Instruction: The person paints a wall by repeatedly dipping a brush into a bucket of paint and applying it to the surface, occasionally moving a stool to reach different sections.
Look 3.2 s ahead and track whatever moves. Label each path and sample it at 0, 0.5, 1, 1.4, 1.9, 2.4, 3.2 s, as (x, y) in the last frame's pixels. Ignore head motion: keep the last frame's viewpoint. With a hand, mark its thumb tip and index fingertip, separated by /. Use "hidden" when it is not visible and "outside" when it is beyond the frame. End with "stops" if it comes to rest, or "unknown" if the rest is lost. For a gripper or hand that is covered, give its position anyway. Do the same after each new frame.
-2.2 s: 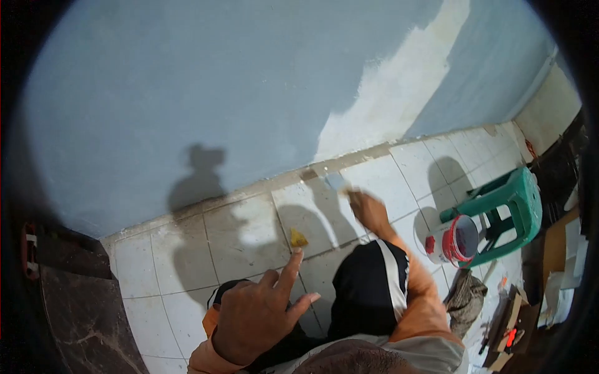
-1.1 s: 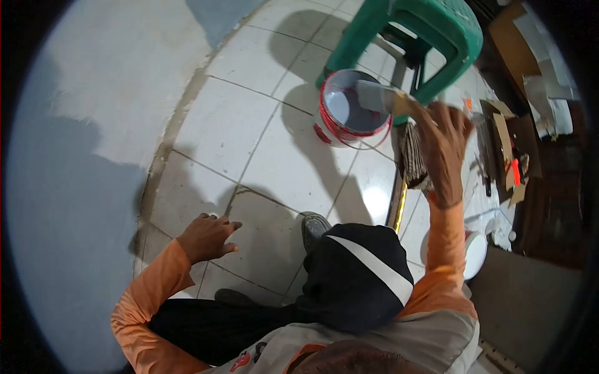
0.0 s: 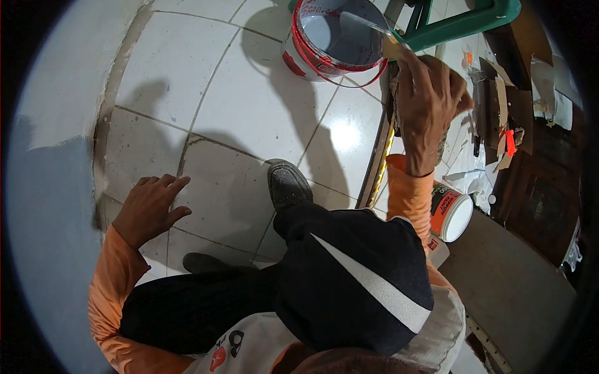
paint brush with wooden handle: (382, 39) (397, 42) (407, 38) (448, 26) (381, 36) (366, 42) hidden
left hand: (186, 213)/(184, 178) (181, 218)/(179, 182) (180, 217)/(178, 183) (181, 217)/(178, 186) (189, 223)/(185, 193) (188, 220)/(184, 188) (168, 305)/(140, 269)
right hand: (401, 67)/(404, 50) (417, 80)/(428, 68) (425, 81)/(440, 69) (463, 77)/(476, 67) (403, 72)/(407, 59) (393, 73)/(403, 59) (98, 31)/(91, 9)

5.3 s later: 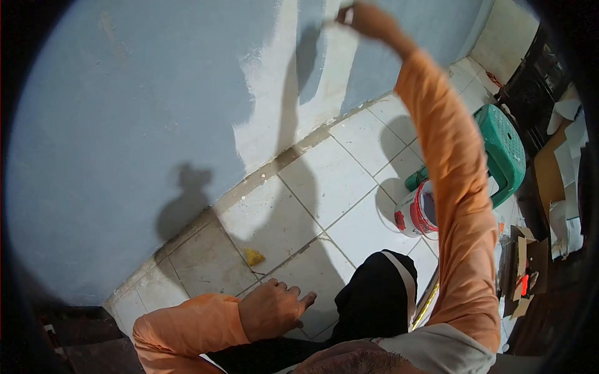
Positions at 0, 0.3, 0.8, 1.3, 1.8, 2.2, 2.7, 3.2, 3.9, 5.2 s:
paint brush with wooden handle: (328, 23) (321, 74) (314, 131) (315, 114) (311, 138) (312, 133) (309, 130) (343, 96) (445, 192) hidden

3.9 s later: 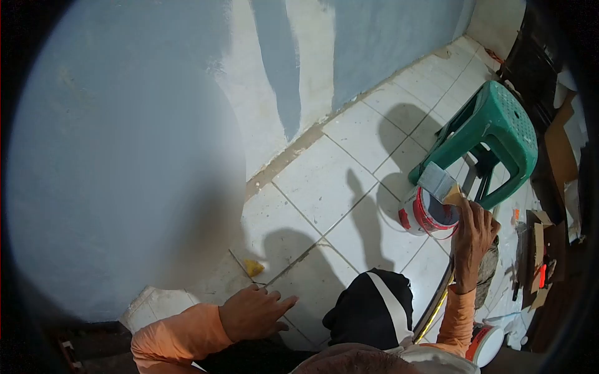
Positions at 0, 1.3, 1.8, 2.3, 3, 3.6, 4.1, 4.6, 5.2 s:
paint brush with wooden handle: (446, 189) hidden outside hidden hidden outside outside hidden hidden

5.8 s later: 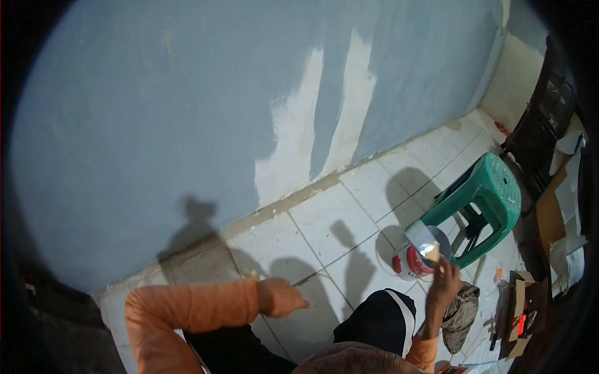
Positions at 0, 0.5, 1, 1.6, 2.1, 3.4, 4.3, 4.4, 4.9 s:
paint brush with wooden handle: (426, 246) (447, 258) (436, 247) (448, 253) (446, 264) (446, 263) (449, 258) (451, 256) (441, 258)
left hand: (290, 316)/(303, 302) (289, 330)/(284, 319) (280, 326)/(285, 314) (305, 321)/(311, 311) (350, 361)/(382, 345) (338, 373)/(381, 361) unknown
right hand: (435, 268)/(441, 259) (453, 277)/(457, 267) (440, 251)/(440, 250) (459, 263)/(460, 254) (448, 285)/(454, 277) (447, 282)/(453, 276) (449, 272)/(457, 263) (451, 273)/(458, 264) (445, 276)/(451, 270)

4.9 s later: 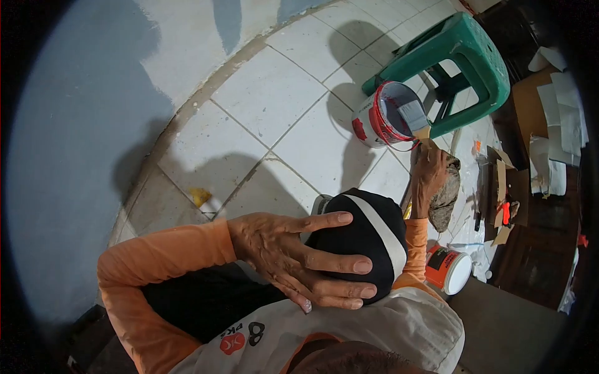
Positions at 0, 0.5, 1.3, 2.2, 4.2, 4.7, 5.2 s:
paint brush with wooden handle: (417, 124) (403, 130) (187, 38) (158, 26) outside outside hidden
left hand: (309, 316)/(356, 306) (309, 297)/(347, 307) (196, 291)/(179, 253) (220, 302)/(213, 265) (227, 293)/(221, 258) (231, 293)/(224, 258) (231, 286)/(224, 252)
right hand: (425, 147)/(432, 141) (406, 154)/(394, 150) (204, 61)/(199, 46) (167, 20)/(180, 17) outside outside unknown

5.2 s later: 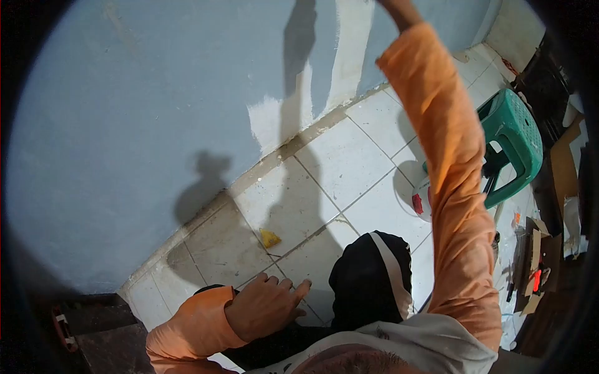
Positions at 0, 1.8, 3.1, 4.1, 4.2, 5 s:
paint brush with wooden handle: hidden hidden outside (412, 71) stops

